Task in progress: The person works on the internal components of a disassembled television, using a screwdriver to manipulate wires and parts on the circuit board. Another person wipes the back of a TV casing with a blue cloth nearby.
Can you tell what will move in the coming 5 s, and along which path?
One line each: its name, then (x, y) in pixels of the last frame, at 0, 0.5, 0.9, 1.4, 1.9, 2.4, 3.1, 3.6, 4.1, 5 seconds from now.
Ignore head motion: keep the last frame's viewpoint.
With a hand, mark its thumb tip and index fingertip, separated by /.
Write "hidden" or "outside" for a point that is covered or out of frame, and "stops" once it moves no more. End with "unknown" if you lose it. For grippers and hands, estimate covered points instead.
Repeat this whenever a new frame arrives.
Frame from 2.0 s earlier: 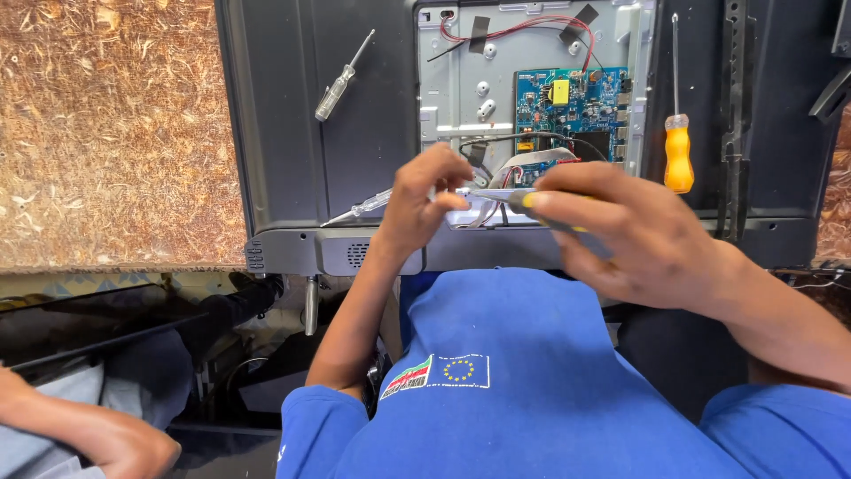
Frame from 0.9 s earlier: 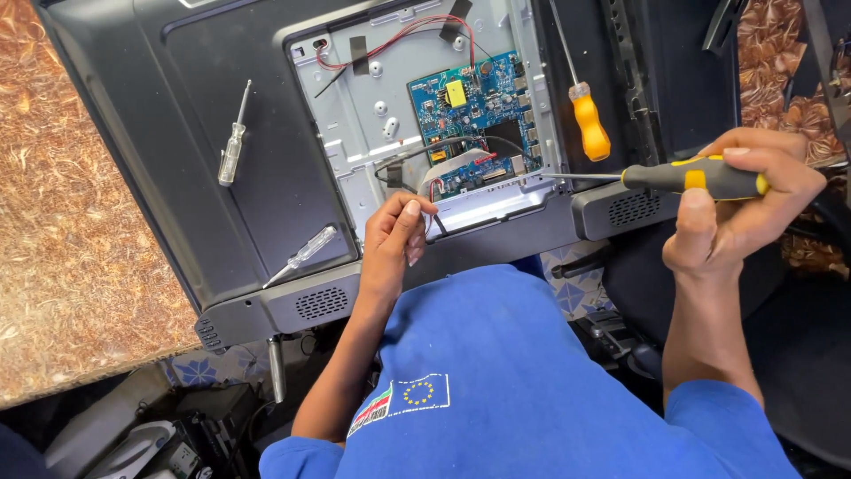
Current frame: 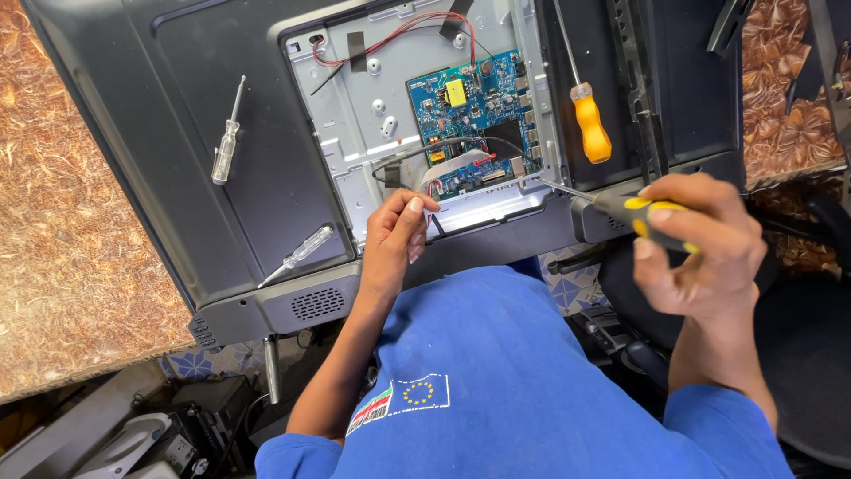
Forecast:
grey and yellow screwdriver: (617, 206) (604, 222) (610, 205) (628, 186) (617, 191) (607, 194) (616, 190) (620, 190) (621, 193) (625, 195)
left hand: (420, 201)/(437, 211) (459, 175)/(477, 188) (509, 165)/(525, 173) (577, 185)/(593, 180) (586, 191)/(584, 188) (575, 183)/(565, 186) (596, 189)/(587, 182) (591, 188)/(585, 182) (591, 190)/(581, 174) (592, 197)/(589, 170)
right hand: (645, 230)/(676, 212) (616, 264)/(627, 227) (631, 232)/(650, 190) (636, 201)/(680, 173) (614, 213)/(648, 174) (642, 205)/(599, 185) (685, 202)/(624, 173) (638, 226)/(632, 172) (618, 226)/(639, 150) (624, 206)/(642, 159)

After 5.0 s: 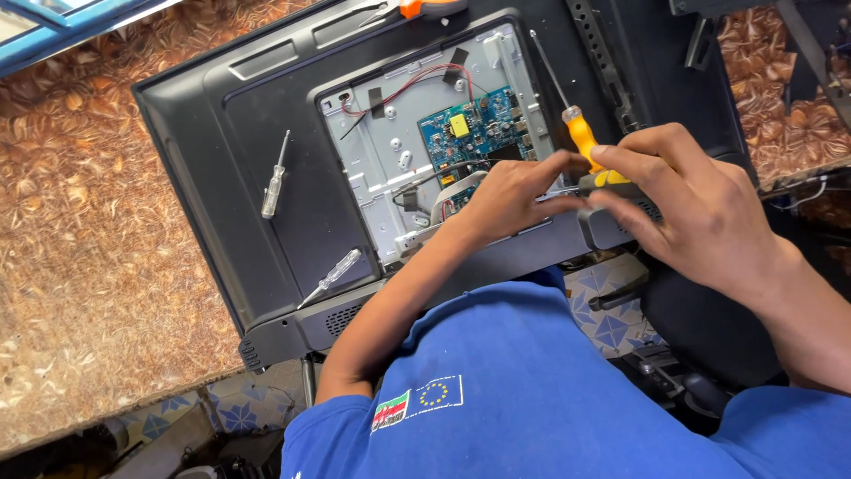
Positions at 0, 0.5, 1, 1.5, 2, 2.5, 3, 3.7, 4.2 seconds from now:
grey and yellow screwdriver: (597, 182) (615, 178) (619, 186) (659, 188) (690, 214) (711, 191) (626, 169) (622, 159) (591, 157)
left hand: (584, 198)/(578, 176) (548, 177)/(521, 177) (514, 184)/(503, 196) (507, 188)/(497, 206) (518, 201)/(497, 240) (487, 173)/(490, 190) (464, 165)/(463, 166) (453, 231)/(399, 225) (422, 180)/(419, 178)
right hand: (600, 194)/(602, 149) (639, 193)/(645, 144) (641, 196)/(658, 165) (691, 196)/(728, 160) (747, 236)/(791, 185) (764, 209)/(795, 174) (643, 178)/(672, 143) (647, 163)/(698, 120) (619, 160)/(667, 112)

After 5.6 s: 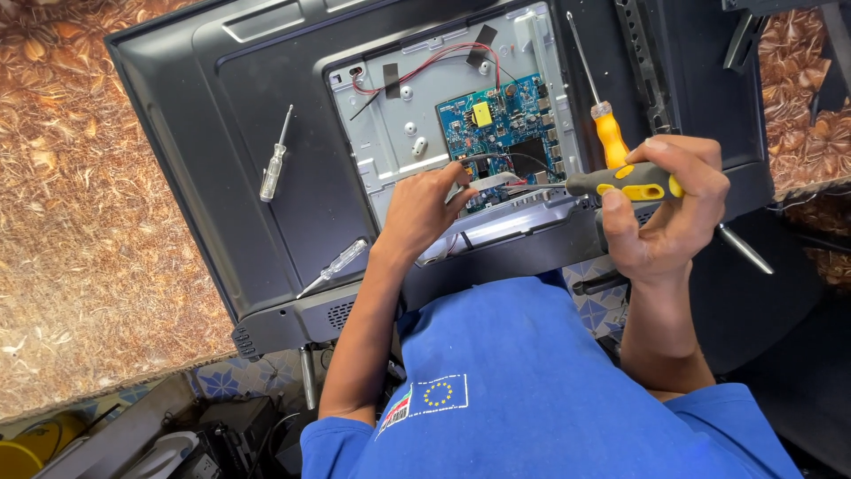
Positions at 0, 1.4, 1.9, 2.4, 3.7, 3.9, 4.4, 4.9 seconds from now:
grey and yellow screwdriver: (594, 184) (547, 212) (551, 213) (572, 198) (689, 97) (642, 62) (626, 46) (616, 50)
left hand: (477, 192)/(462, 187) (521, 201)/(520, 206) (536, 202)/(516, 195) (541, 214)/(532, 184) (465, 174)/(461, 212) stops
right hand: (614, 190)/(653, 153) (569, 248)/(516, 218) (546, 238)/(542, 187) (554, 228)/(548, 195) (768, 83)/(778, 57) (688, 45)/(700, 28) (659, 23)/(671, 5) (638, 22)/(656, 10)

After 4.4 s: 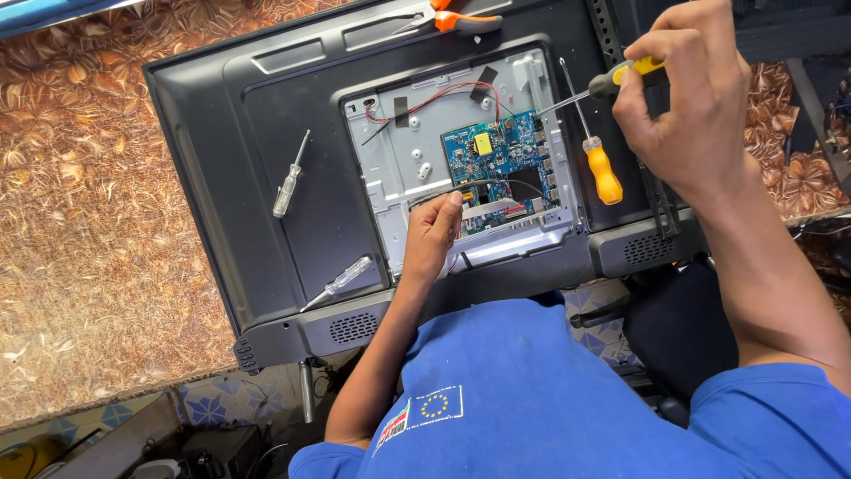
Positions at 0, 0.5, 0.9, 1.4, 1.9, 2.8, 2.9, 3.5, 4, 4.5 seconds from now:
grey and yellow screwdriver: (606, 84) (598, 87) (608, 88) (592, 89) (614, 94) (605, 92) (612, 77) (610, 85) (623, 86) (703, 87)
left hand: (458, 194)/(454, 233) (459, 192)/(455, 229) (459, 193)/(454, 230) (463, 195)/(457, 231) (476, 180)/(476, 215) (581, 116)/(582, 86) (575, 106)/(573, 94) (575, 104)/(561, 100) (582, 116)/(563, 95) (537, 85)/(514, 130)
right hand: (634, 66)/(643, 52) (616, 65)/(630, 55) (618, 64)/(661, 49) (625, 116)/(600, 55) (634, 83)/(636, 63) (623, 91)/(620, 52) (616, 95)/(614, 39) (576, 97)/outside (610, 77)/(633, 30) (760, 76)/(795, 49)

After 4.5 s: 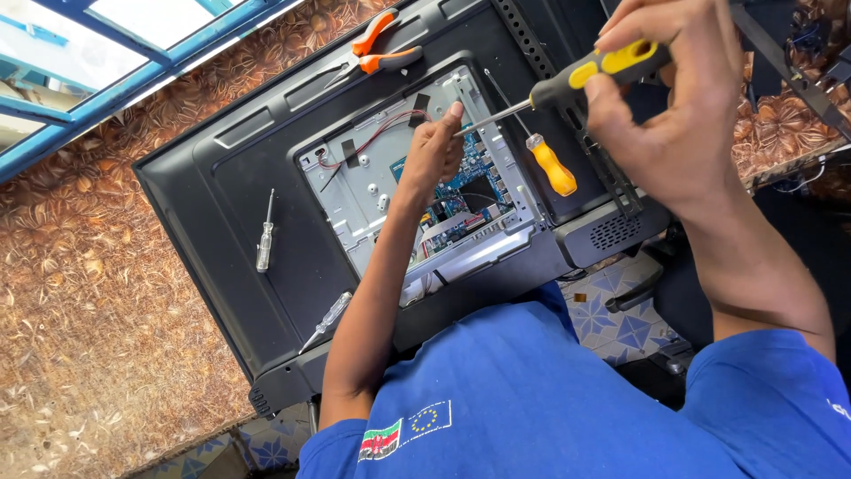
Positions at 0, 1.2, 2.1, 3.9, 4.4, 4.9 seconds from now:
grey and yellow screwdriver: (555, 90) (531, 48) (490, 43) (478, 31) (487, 30) (496, 26)
left hand: (450, 107)/(444, 152) (419, 122)/(440, 144) (446, 88)/(452, 87) (481, 59)/(479, 57) (485, 65)/(477, 64) (488, 67)/(484, 61)
right hand: (603, 69)/(619, 41) (554, 35)/(563, 18) (481, 34)/(500, 19) (491, 32)/outside (496, 19)/outside (504, 14)/outside

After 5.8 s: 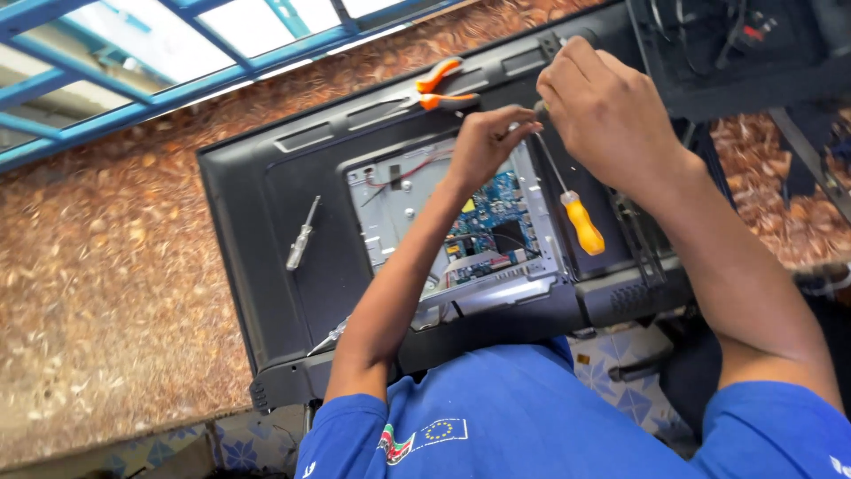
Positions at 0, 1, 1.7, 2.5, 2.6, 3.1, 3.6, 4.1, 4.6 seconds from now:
grey and yellow screwdriver: (541, 109) (538, 108) (587, 116) (619, 238) (620, 240) (618, 243) (588, 246) (570, 253) (584, 245)
left hand: (541, 128)/(537, 125) (547, 136)/(534, 109) (485, 104)/(502, 127) (503, 147)/(495, 182) (506, 149)/(497, 184) (517, 162)/(507, 190) (562, 251)/(571, 256) (570, 257)/(563, 252) (585, 259)/(568, 237)
right hand: (541, 81)/(550, 88) (544, 92)/(533, 67) (606, 115)/(612, 85) (638, 231)/(640, 220) (638, 233)/(641, 222) (613, 241)/(629, 217) (626, 274)/(572, 243) (573, 276)/(567, 206) (586, 249)/(583, 209)

